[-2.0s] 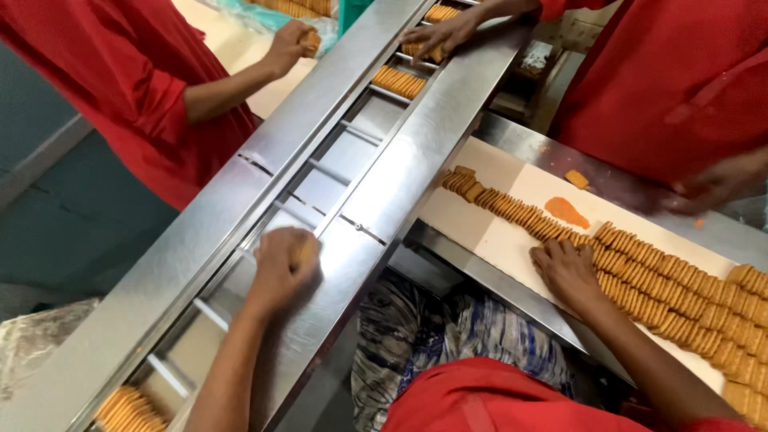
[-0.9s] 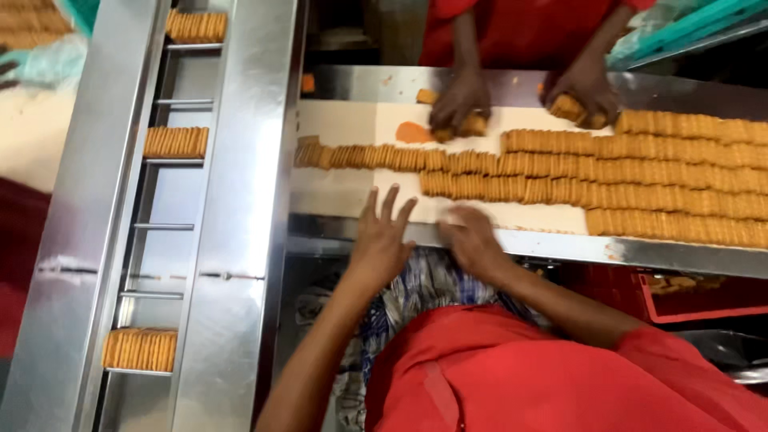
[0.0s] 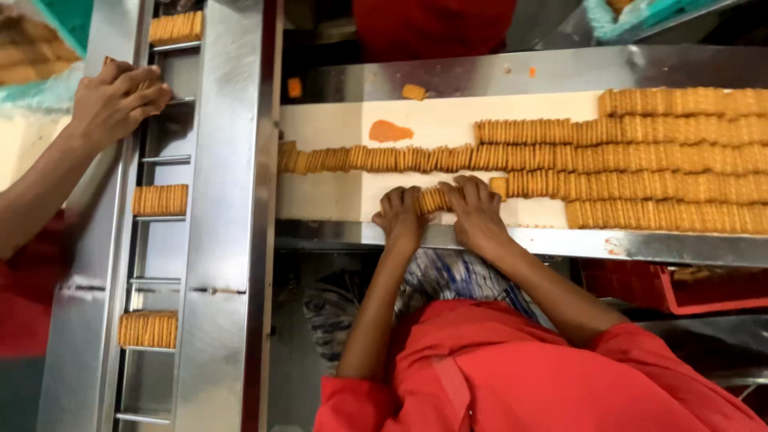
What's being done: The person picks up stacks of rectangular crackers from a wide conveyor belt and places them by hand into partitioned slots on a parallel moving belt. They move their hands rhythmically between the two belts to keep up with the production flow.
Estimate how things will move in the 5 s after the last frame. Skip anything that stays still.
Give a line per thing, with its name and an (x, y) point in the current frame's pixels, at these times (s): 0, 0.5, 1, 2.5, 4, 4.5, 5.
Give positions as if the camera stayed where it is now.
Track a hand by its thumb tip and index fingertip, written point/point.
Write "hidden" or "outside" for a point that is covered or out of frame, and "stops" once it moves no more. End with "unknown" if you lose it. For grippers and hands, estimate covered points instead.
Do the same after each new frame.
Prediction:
stack of crackers: (434, 199) (437, 202) (316, 178) hidden hidden hidden hidden
stack of crackers: hidden hidden hidden (398, 202) (394, 160) (139, 219) (139, 219)
stack of crackers: hidden hidden hidden (447, 216) (391, 190) (59, 223) (61, 68)
left hand: (435, 217)/(418, 188) (430, 222)/(417, 192) (332, 205)/(302, 177) outside (423, 195)/(391, 153) (111, 351)/(101, 337) (243, 274)/(227, 245)
right hand: (474, 216)/(450, 181) (463, 217)/(449, 178) (331, 209)/(315, 172) (403, 287)/(383, 283) (417, 198)/(413, 155) (127, 220)/(101, 203) (303, 276)/(275, 261)

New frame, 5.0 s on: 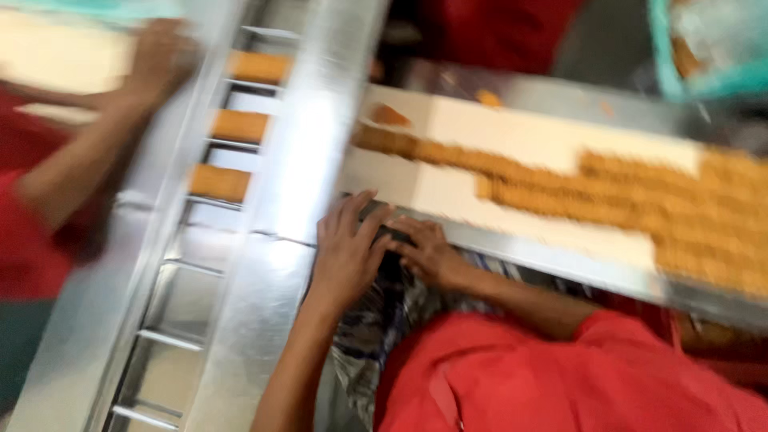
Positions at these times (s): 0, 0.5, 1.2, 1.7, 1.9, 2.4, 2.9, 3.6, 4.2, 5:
stack of crackers: (506, 193) (529, 215) (384, 168) (251, 171) (251, 171) (251, 171) hidden hidden hidden hidden
stack of crackers: (562, 204) (595, 219) (443, 170) (272, 118) (272, 118) (272, 118) hidden hidden hidden hidden
stack of crackers: hidden hidden hidden hidden hidden (655, 262) (655, 262) (608, 268) (445, 213) (191, 267)
stack of crackers: hidden hidden hidden hidden hidden (724, 273) (724, 273) (647, 282) (486, 216) (201, 203)
left hand: (382, 243)/(383, 212) (527, 237)/(528, 201) (438, 196)/(419, 156) (256, 223)/(250, 214) (255, 212)/(245, 192) (467, 233)/(484, 209) (615, 305)/(641, 287) (618, 280)/(635, 256) (480, 231)/(473, 202) (208, 352)/(205, 318)
right hand: (403, 264)/(387, 243) (545, 246)/(560, 214) (434, 196)/(433, 154) (244, 159)/(227, 147) (332, 187)/(316, 179) (534, 266)/(522, 249) (683, 296)/(734, 270) (630, 298)/(646, 265) (474, 235)/(479, 204) (222, 225)/(200, 226)

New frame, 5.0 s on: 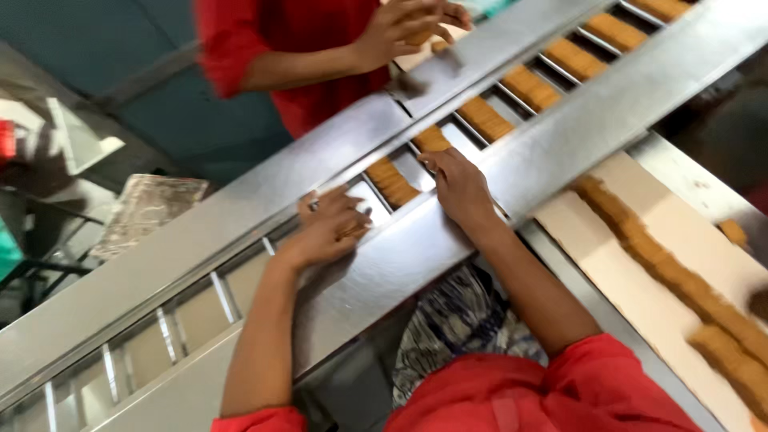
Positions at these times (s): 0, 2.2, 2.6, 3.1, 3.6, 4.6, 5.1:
stack of crackers: hidden (349, 236) (443, 172) (443, 172) (443, 172) hidden hidden
stack of crackers: hidden (644, 286) (373, 267) (394, 202) (394, 202) hidden hidden
left hand: (354, 244)/(368, 222) (369, 275)/(370, 242) (317, 228)/(312, 206) (361, 263)/(368, 243) (507, 354)/(532, 339) outside outside
right hand: (432, 171)/(419, 161) (599, 312)/(617, 274) (379, 303)/(365, 295) (499, 297)/(478, 285) outside outside outside

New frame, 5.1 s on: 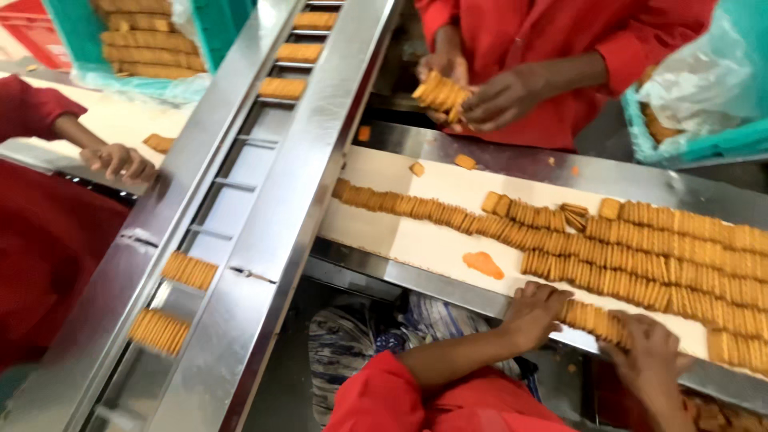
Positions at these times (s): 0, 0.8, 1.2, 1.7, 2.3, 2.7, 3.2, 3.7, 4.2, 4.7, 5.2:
stack of crackers: (564, 311) (426, 206) (229, 211) (252, 170) (252, 170) (252, 170) hidden hidden hidden hidden hidden
stack of crackers: (610, 326) (471, 235) (280, 182) (272, 131) (272, 131) (272, 131) hidden hidden hidden hidden hidden
stack of crackers: hidden hidden hidden hidden (538, 260) (517, 258) (483, 249) (189, 217) (163, 196) (226, 127) hidden
stack of crackers: hidden hidden hidden hidden (594, 278) (570, 273) (529, 265) (316, 103) (272, 38) hidden hidden
left hand: (554, 326)/(564, 291) (429, 229)/(437, 202) (226, 214)/(221, 188) (173, 196)/(169, 167) (456, 259)/(466, 246) (500, 282)/(504, 246) (505, 273)/(513, 246) (225, 229)/(213, 207) (200, 227)/(184, 197) (378, 233)/(386, 194) (515, 299)/(527, 283)
right hand: (597, 346)/(613, 312) (461, 251)/(476, 222) (288, 203)/(271, 170) (287, 171)/(282, 145) (532, 305)/(545, 279) (552, 291)/(567, 261) (517, 288)/(532, 257) (318, 126)/(315, 94) (273, 29)/(273, 4) (348, 256)/(340, 238) (624, 343)/(646, 321)

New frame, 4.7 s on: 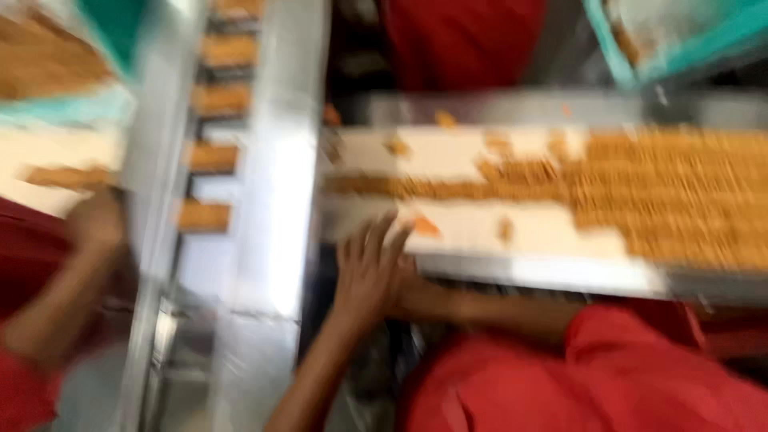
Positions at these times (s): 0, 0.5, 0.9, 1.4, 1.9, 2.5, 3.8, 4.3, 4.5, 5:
stack of crackers: hidden (667, 255) (643, 264) (590, 262) (421, 242) (223, 260) (206, 207) (206, 207) (206, 207) hidden
stack of crackers: hidden (734, 252) (695, 267) (624, 261) (457, 240) (208, 153) (213, 151) (213, 151) (213, 151) hidden
stack of crackers: hidden hidden hidden hidden hidden hidden (550, 234) (502, 236) (479, 233) (198, 283)
stack of crackers: hidden hidden hidden hidden hidden hidden (594, 232) (545, 231) (519, 227) (211, 229)
left hand: (407, 269)/(405, 228) (543, 277)/(549, 258) (633, 292)/(635, 255) (583, 274)/(594, 239) (458, 251)/(443, 220) (234, 266)/(226, 232) (570, 252)/(561, 222) (540, 255)/(522, 226) (507, 247)/(494, 214) (216, 284)/(188, 261)
right hand: (377, 300)/(361, 284) (656, 283)/(669, 257) (704, 296)/(709, 259) (611, 278)/(622, 243) (456, 257)/(449, 223) (215, 157)/(200, 134) (584, 246)/(583, 213) (540, 258)/(536, 222) (507, 249)/(504, 213) (216, 246)/(189, 226)

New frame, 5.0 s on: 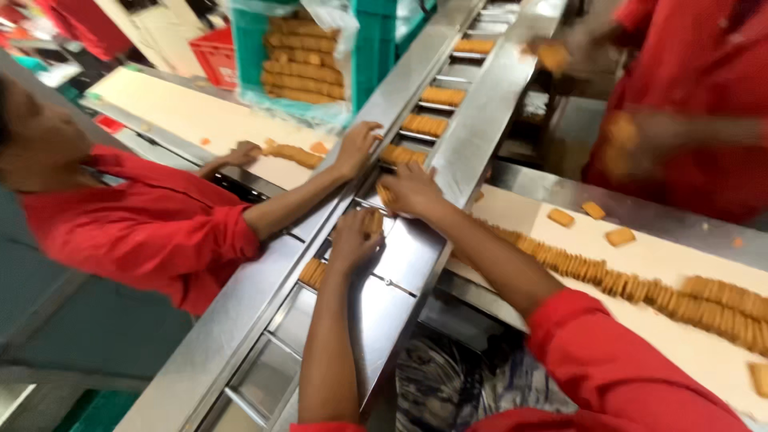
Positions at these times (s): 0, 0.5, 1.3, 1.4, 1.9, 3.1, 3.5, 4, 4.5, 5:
stack of crackers: (372, 223) (364, 223) (361, 237) (361, 233) (370, 232) (355, 234) (363, 239) hidden hidden hidden
single cracker: hidden (543, 284) (491, 266) (413, 252) hidden hidden hidden hidden hidden hidden
left hand: (383, 231)/(374, 205) (379, 233)/(374, 223) (373, 246)/(371, 225) (371, 248)/(370, 223) (371, 251)/(369, 226) (370, 247)/(366, 220) (348, 224)/(346, 202) (602, 338)/(633, 328) outside (750, 430)/outside
right hand: (392, 205)/(382, 181) (548, 294)/(533, 279) (502, 271)/(494, 262) (429, 259)/(418, 245) (389, 233)/(372, 223) (371, 227)/(364, 223) (392, 233)/(381, 220) outside/(707, 418) outside outside

